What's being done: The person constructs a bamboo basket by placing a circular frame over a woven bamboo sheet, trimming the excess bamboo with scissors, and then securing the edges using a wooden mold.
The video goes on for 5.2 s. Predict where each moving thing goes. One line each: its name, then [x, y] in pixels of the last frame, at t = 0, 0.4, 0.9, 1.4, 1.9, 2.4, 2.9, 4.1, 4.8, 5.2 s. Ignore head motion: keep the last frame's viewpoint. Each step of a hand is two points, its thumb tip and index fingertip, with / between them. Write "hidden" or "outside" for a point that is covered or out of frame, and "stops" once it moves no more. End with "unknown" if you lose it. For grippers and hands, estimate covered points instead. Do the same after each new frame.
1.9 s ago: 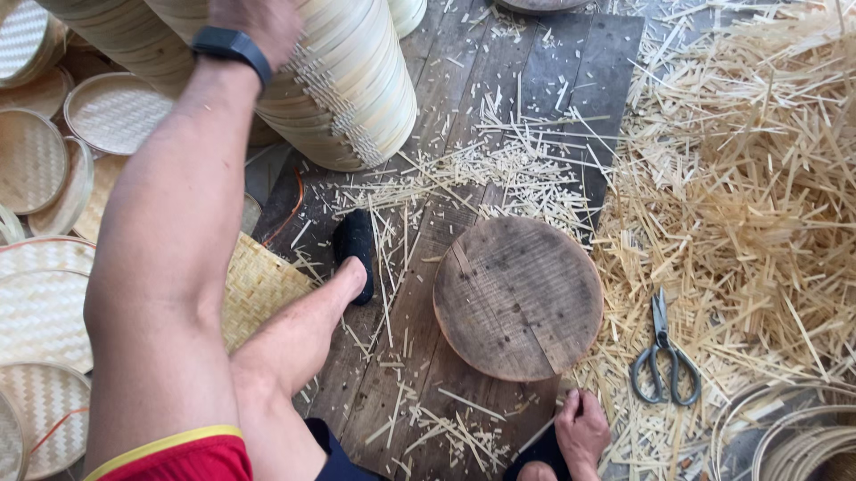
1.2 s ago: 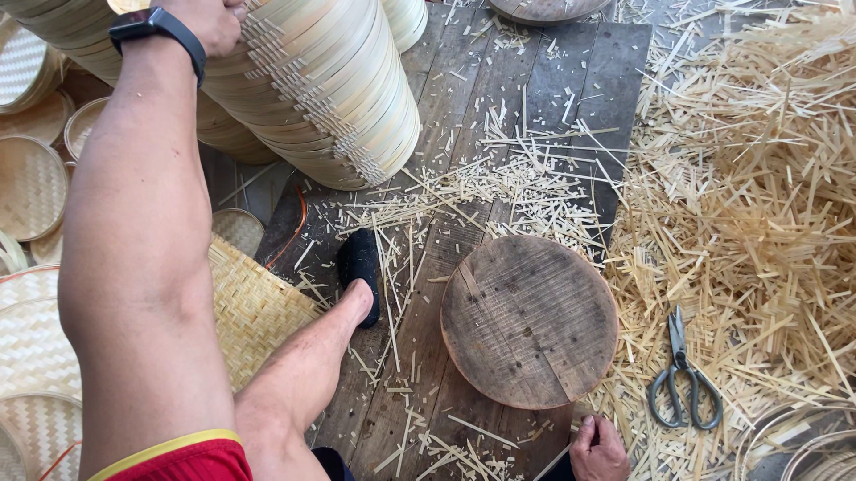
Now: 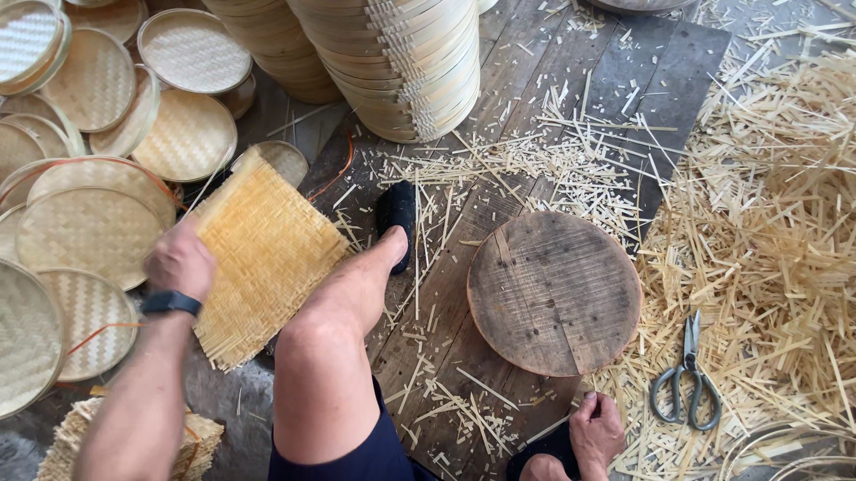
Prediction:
square woven bamboo sheet: [257, 259] [431, 178] [545, 310] [538, 310] [574, 300] [548, 289] [542, 293] [535, 303] stops
left hand: [197, 236]/[202, 223] [390, 266]/[410, 232] [498, 345]/[501, 326] [456, 278]/[445, 275] [508, 308]/[504, 309] [478, 278]/[469, 271] [470, 274]/[458, 262] [462, 277]/[452, 267] [464, 273]/[446, 248] [480, 257]/[462, 224]
right hand: [591, 394]/[592, 396] [582, 394]/[583, 397] [602, 370]/[601, 367] [585, 364]/[614, 368] [518, 334]/[536, 307] [517, 336]/[537, 308] [515, 333]/[536, 303] [511, 336]/[533, 304] outside outside

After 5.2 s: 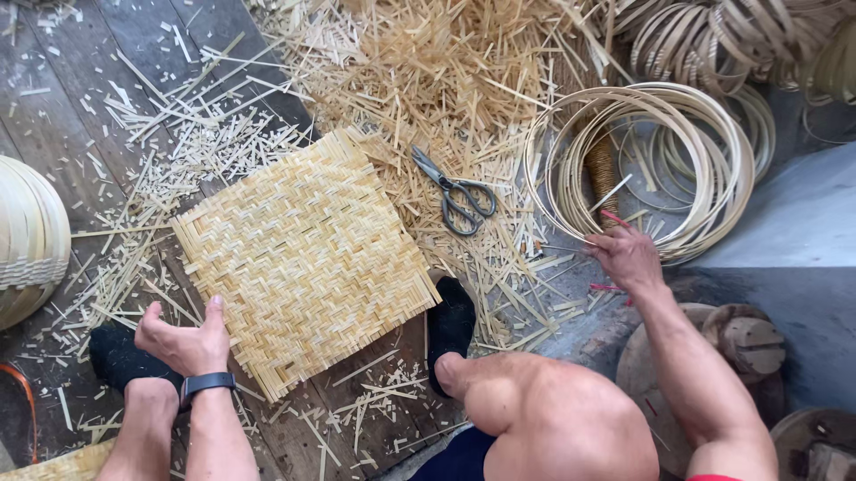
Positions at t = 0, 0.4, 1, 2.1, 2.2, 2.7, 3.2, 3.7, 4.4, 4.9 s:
thin bamboo hoop: [631, 171] [698, 77] [297, 231] [306, 250] [307, 253] [269, 194] [268, 196] [279, 256] [315, 300] [289, 267]
left hand: [217, 303]/[158, 310] [254, 275]/[245, 261] [107, 328]/[159, 346] [108, 333]/[144, 353] [105, 329]/[141, 351] [149, 354]/[200, 356] [124, 353]/[178, 363] [107, 356]/[151, 381] [146, 338]/[170, 351] [208, 330]/[181, 318]
right hand: [587, 252]/[591, 240] [591, 241]/[594, 230] [429, 163]/[423, 141] [411, 168]/[403, 197] [409, 170]/[408, 199] [424, 183]/[397, 204] [422, 186]/[396, 206] [404, 190]/[388, 216] [387, 205]/[386, 218] [364, 223]/[359, 207]

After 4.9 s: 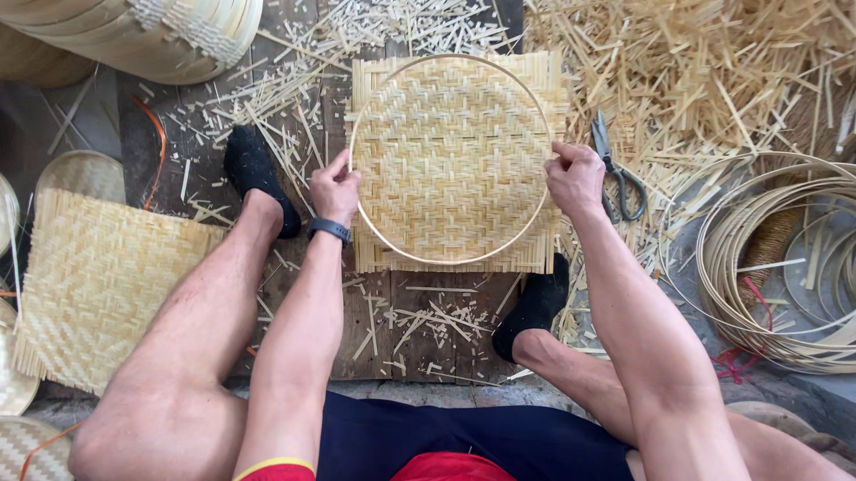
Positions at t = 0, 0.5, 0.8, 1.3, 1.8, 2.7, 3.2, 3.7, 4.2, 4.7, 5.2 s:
square woven bamboo sheet: [456, 163] [456, 163] [456, 163] [456, 163] [456, 163] [449, 163] [446, 162] [447, 176] [443, 190] [440, 193] [432, 183]
thin bamboo hoop: [451, 159] [453, 156] [452, 156] [453, 164] [451, 169] [453, 183] [453, 179] [452, 189] [448, 201] [443, 202] [435, 191]
left hand: [358, 170]/[345, 146] [360, 176]/[349, 166] [360, 176]/[350, 167] [365, 182]/[355, 173] [362, 184]/[355, 177] [434, 80]/[434, 70] [429, 77]/[440, 70] [441, 63]/[428, 86] [445, 80]/[431, 92] [444, 86]/[429, 108] [350, 100]/[348, 124]
right hand: [550, 158]/[555, 140] [549, 157]/[554, 149] [548, 159]/[554, 152] [547, 164]/[555, 160] [542, 163]/[549, 158] [397, 267]/[397, 224] [430, 126]/[435, 103] [461, 66]/[464, 76] [509, 101]/[510, 137] [503, 82]/[511, 93] [367, 86]/[387, 101]

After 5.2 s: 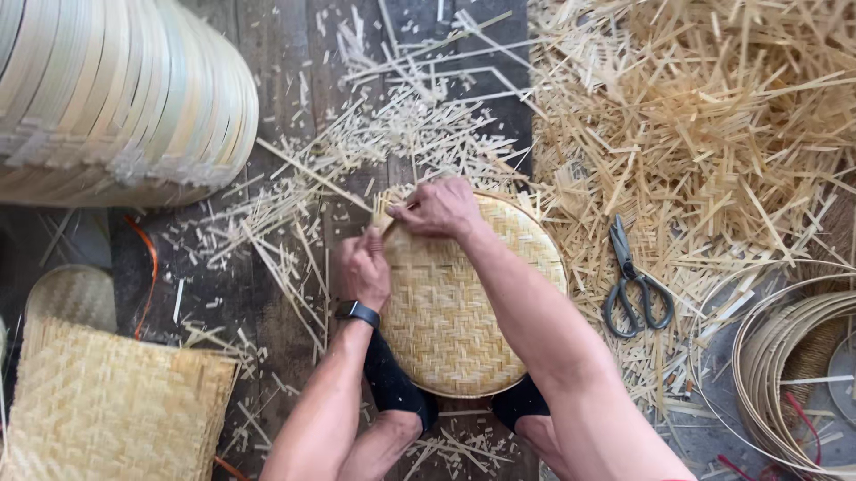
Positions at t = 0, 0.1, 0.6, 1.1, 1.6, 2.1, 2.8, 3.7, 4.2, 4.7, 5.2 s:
square woven bamboo sheet: [464, 291] [469, 295] [472, 292] [480, 251] [475, 286] [491, 293] [482, 308] [498, 309] [491, 290] stops
thin bamboo hoop: [467, 294] [472, 298] [473, 293] [480, 251] [474, 287] [491, 293] [482, 308] [498, 309] [491, 290] stops
round wooden mold: hidden hidden hidden hidden [475, 289] [494, 294] [483, 308] [499, 307] [492, 289] stops
dark metal scissors: [630, 278] [630, 278] [630, 278] [630, 278] [630, 278] [630, 278] [630, 278] [649, 277] [668, 352] [689, 270] [598, 300]
left hand: [377, 224]/[375, 235] [379, 230]/[383, 247] [381, 223]/[385, 239] [364, 248]/[368, 261] [368, 263]/[378, 268] [374, 262]/[394, 262] [459, 311]/[414, 279] [516, 303]/[502, 256] [527, 328]/[538, 275] [530, 328]/[534, 277] [536, 328]/[541, 275]
right hand: [395, 210]/[416, 212] [388, 219]/[414, 216] [444, 205]/[453, 192] [676, 371]/[687, 361] [585, 276]/[563, 275] [621, 285]/[587, 290] [511, 293]/[507, 242] [648, 319]/[683, 302] [658, 371]/[661, 355] [672, 291]/[675, 297] [600, 323]/[628, 311]

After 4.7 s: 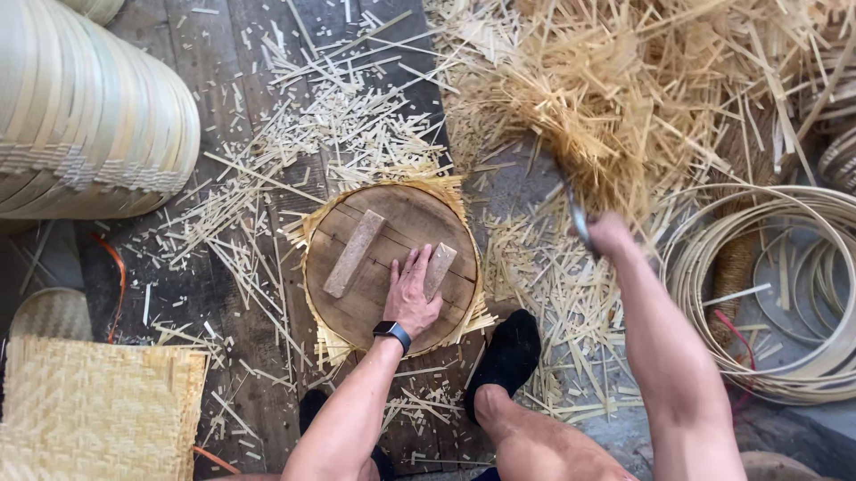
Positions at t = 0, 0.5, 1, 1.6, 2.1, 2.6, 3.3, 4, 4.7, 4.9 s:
square woven bamboo sheet: [391, 270] [396, 269] [400, 270] [396, 277] [397, 277] [396, 276] [397, 286] stops
thin bamboo hoop: [391, 270] [396, 269] [400, 270] [396, 277] [397, 277] [396, 276] [397, 286] stops
round wooden mold: [391, 269] [396, 268] [400, 269] [396, 276] [398, 275] [396, 274] [398, 285] stops
dark metal scissors: [578, 214] [501, 257] [488, 230] [503, 243] [507, 239] [509, 232] [506, 247] [475, 234] [502, 241] [469, 230]
left hand: [438, 293]/[428, 243] [445, 293]/[435, 240] [442, 296]/[437, 241] [419, 323]/[445, 273] [404, 333]/[443, 293] [419, 337]/[429, 287] [447, 258]/[371, 250] [454, 283]/[384, 244] [444, 318]/[408, 245] [444, 319]/[409, 246]
right hand: [568, 237]/[576, 242] [506, 278]/[531, 262] [504, 243]/[523, 232] [516, 245]/[530, 237] [515, 251]/[530, 235] [526, 239]/[540, 233] [524, 253]/[535, 247] [494, 242]/[506, 230] [514, 249]/[530, 237] [502, 238]/[508, 224]

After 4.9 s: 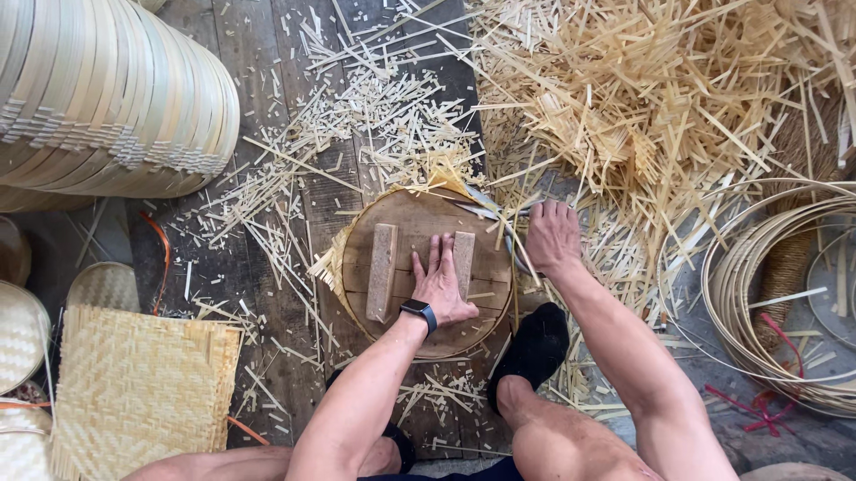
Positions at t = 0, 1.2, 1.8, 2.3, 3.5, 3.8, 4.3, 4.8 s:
square woven bamboo sheet: [425, 274] [422, 274] [421, 274] [421, 276] [411, 280] stops
thin bamboo hoop: [425, 274] [422, 274] [421, 274] [421, 276] [411, 280] stops
round wooden mold: [427, 274] [424, 274] [423, 274] [421, 276] [411, 280] stops
dark metal scissors: [506, 223] [533, 235] [528, 244] [525, 237] [504, 235] [510, 237] stops
left hand: [474, 311]/[443, 235] [432, 324]/[466, 279] [431, 325]/[467, 283] [420, 332]/[462, 300] [468, 255]/[388, 237] [470, 267]/[397, 233] [470, 287]/[406, 232] [466, 308]/[421, 235]
right hand: [539, 234]/[547, 220] [546, 240]/[559, 232] [528, 255]/[561, 234] [542, 259]/[559, 234] [517, 244]/[538, 234] [526, 247]/[543, 243] stops

